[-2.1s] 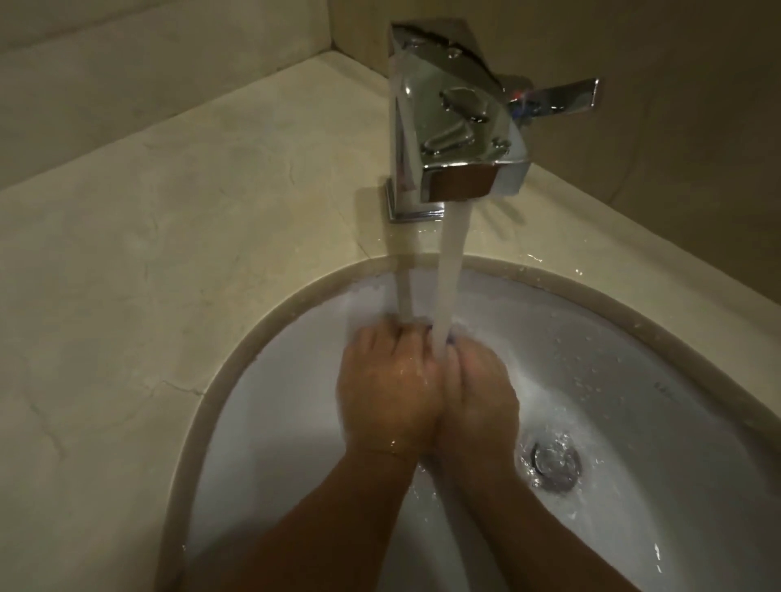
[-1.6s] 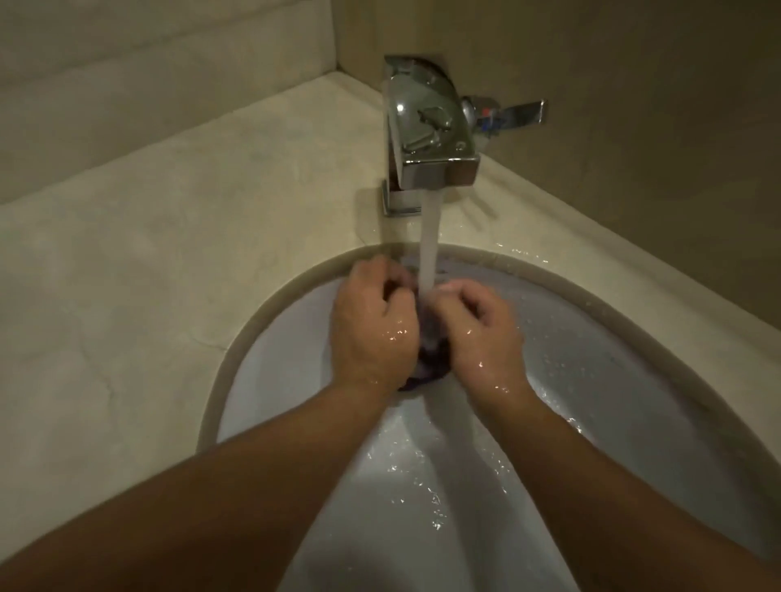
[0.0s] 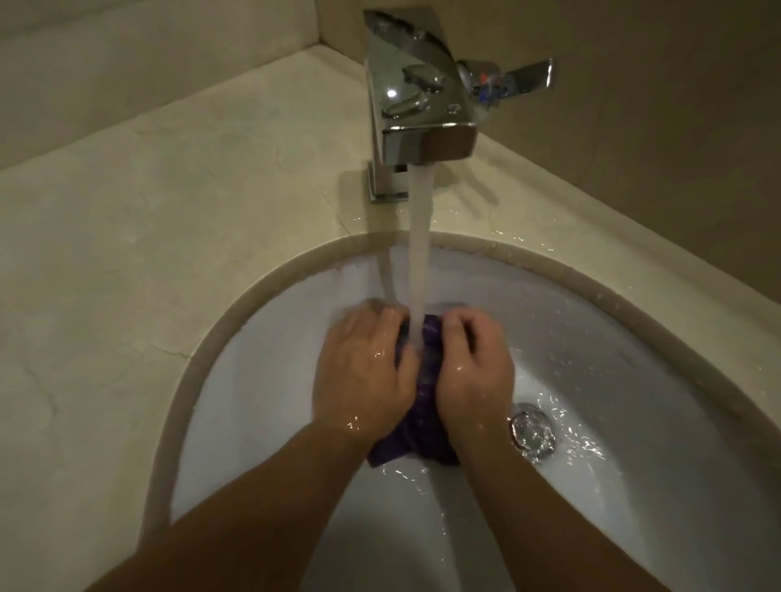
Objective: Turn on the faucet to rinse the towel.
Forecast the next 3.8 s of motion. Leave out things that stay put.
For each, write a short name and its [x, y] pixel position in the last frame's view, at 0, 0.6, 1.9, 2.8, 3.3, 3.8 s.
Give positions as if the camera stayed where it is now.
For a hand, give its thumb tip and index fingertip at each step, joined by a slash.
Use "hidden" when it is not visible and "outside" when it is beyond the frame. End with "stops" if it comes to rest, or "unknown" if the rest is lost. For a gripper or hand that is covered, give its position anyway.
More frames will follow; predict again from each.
purple towel: [422, 403] [421, 426] [436, 423] [430, 446] [436, 426] [419, 433]
left hand: [410, 337]/[403, 327] [420, 318]/[411, 326] [441, 299]/[426, 311] [420, 331]/[408, 339] [428, 307]/[413, 330] [420, 329]/[405, 336]
right hand: [453, 317]/[438, 319] [442, 295]/[437, 335] [443, 359]/[445, 353] [437, 334]/[434, 347] [442, 316]/[429, 344] [445, 329]/[433, 339]

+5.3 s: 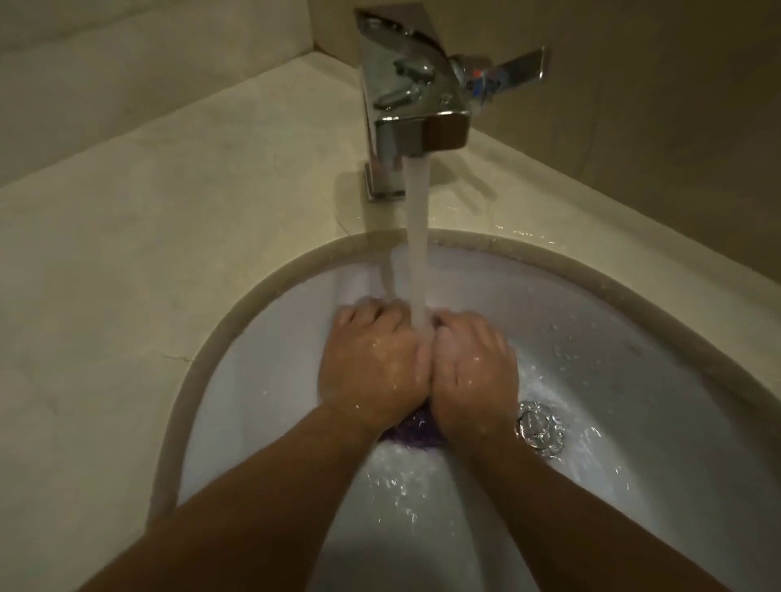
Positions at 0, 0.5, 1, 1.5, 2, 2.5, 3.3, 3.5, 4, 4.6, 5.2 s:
purple towel: [416, 428] [427, 419] [441, 385] [431, 420] [433, 414] [434, 377] [432, 423] [437, 412] [433, 415] [434, 419] [432, 399]
left hand: [430, 337]/[421, 332] [440, 299]/[419, 332] [429, 262]/[420, 284] [427, 349]/[412, 348] [432, 320]/[418, 345] [410, 328]/[396, 336] [438, 310]/[424, 334] [438, 309]/[420, 331] [427, 332]/[420, 326] [452, 309]/[427, 328] [422, 311]/[410, 315]

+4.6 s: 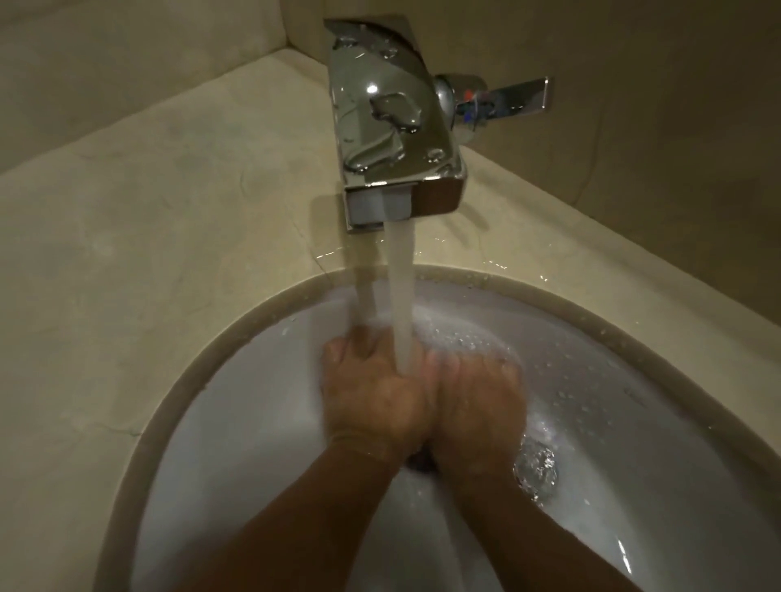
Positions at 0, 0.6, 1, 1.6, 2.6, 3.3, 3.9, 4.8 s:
purple towel: [421, 460] [420, 452] [419, 464] [421, 459] [413, 482] [430, 483] [405, 473] [414, 442]
left hand: [439, 343]/[413, 357] [407, 349]/[395, 348] [433, 361]/[407, 372] [425, 339]/[417, 355] [410, 359]/[397, 384] [426, 347]/[405, 378] [410, 399]/[385, 389] unknown
right hand: [437, 365]/[434, 391] [434, 354]/[430, 364] [434, 365]/[430, 378] [428, 399]/[433, 381] [443, 362]/[429, 386] [441, 352]/[423, 378] [432, 362]/[440, 379] unknown

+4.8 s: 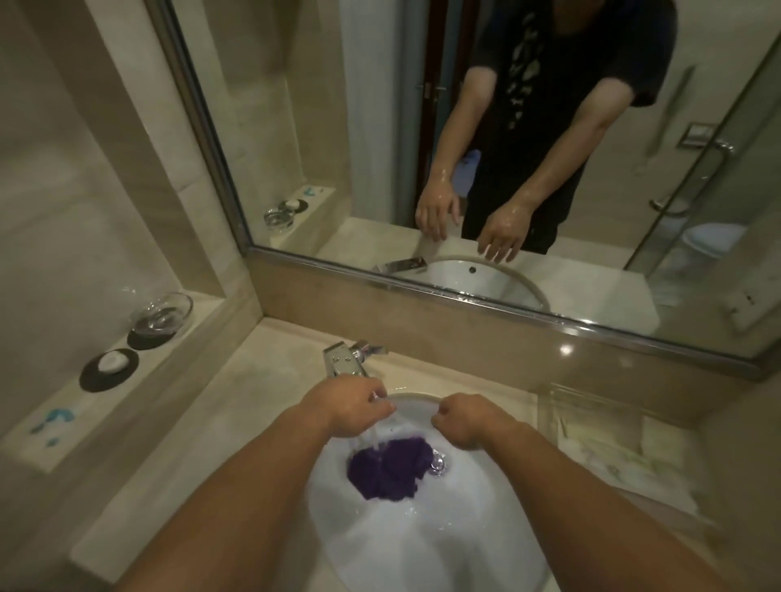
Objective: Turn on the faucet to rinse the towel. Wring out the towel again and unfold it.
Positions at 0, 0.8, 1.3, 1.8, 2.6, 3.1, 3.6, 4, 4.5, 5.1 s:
purple towel: [390, 468] [390, 468] [390, 468] [390, 468] [401, 461] [422, 434] [485, 398] [507, 379] [472, 373] [450, 366]
left hand: [393, 403]/[383, 397] [390, 388]/[396, 351] [390, 369]/[394, 350] [439, 415]/[447, 408] [392, 476]/[391, 447] [432, 400]/[433, 411] [504, 362]/[497, 375] [541, 319]/[526, 352] [493, 321]/[484, 342] [465, 307]/[468, 332]
right hand: [436, 415]/[442, 418] [435, 446]/[440, 457] [417, 445]/[419, 457] [428, 481]/[459, 457] [394, 492]/[408, 437] [437, 405]/[424, 411] [501, 348]/[467, 365] [527, 317]/[491, 341] [491, 330]/[470, 338] [484, 320]/[462, 328]

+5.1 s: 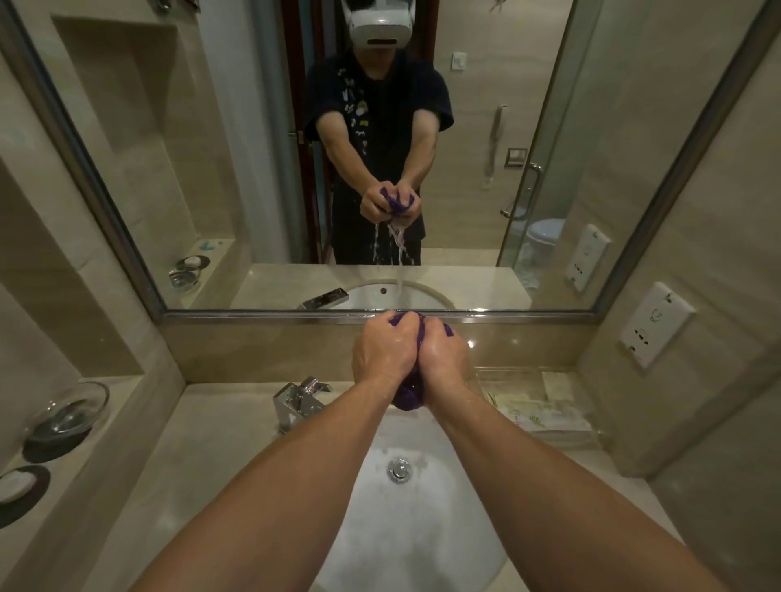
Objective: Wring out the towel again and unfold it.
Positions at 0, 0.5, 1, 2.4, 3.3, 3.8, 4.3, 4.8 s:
purple towel: [412, 364] [402, 330] [416, 347] [411, 320] [426, 298] [427, 289] [390, 265] [432, 218]
left hand: [409, 316]/[416, 335] [395, 283]/[399, 300] [440, 301]/[445, 283] [407, 286]/[414, 289] [420, 278]/[408, 264] [406, 232]/[411, 228] [429, 86]/[439, 84] [471, 304]/[461, 272]
right hand: [426, 323]/[410, 334] [420, 281]/[399, 306] [429, 305]/[408, 318] [432, 266]/[418, 276] [453, 266]/[439, 287] [458, 262]/[447, 279] [417, 179]/[409, 176] outside/[445, 5]

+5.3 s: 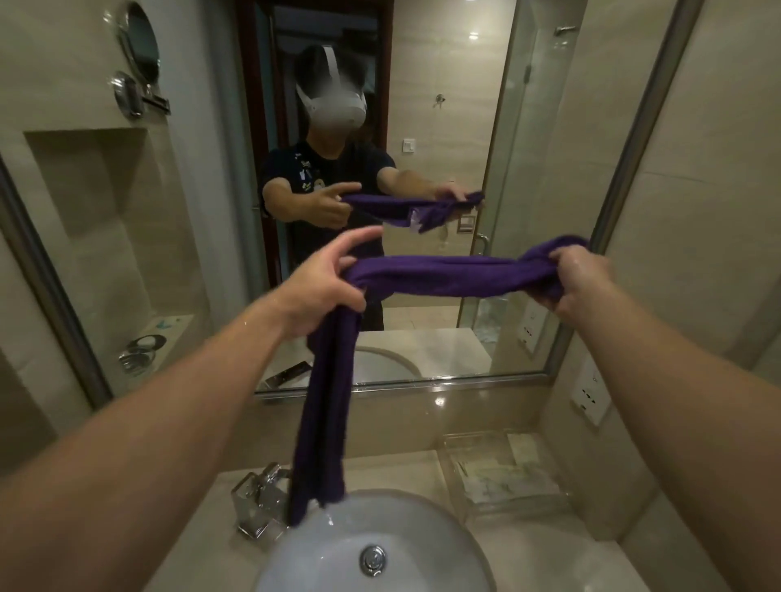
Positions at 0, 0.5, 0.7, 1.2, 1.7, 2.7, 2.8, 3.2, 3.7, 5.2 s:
purple towel: [390, 278] [378, 280] [383, 286] [364, 293] [354, 311] [377, 288] [383, 281] [378, 285] [380, 270] [411, 318]
left hand: [365, 314]/[384, 237] [369, 178]/[437, 144] [377, 186]/[444, 165] [395, 159]/[457, 168] [287, 210]/[329, 205] [349, 211]/[354, 209] [315, 258]/[327, 268] [359, 281]/[389, 284] [329, 226]/[356, 257] [400, 290]/[396, 299]
right hand: [544, 259]/[557, 252] [408, 374]/[398, 376] [374, 382]/[374, 392] [350, 388]/[343, 375] [417, 396]/[406, 381] [414, 192]/[386, 205] [421, 186]/[394, 200] [386, 219]/[354, 219] [398, 221]/[403, 232] [395, 285]/[398, 293]

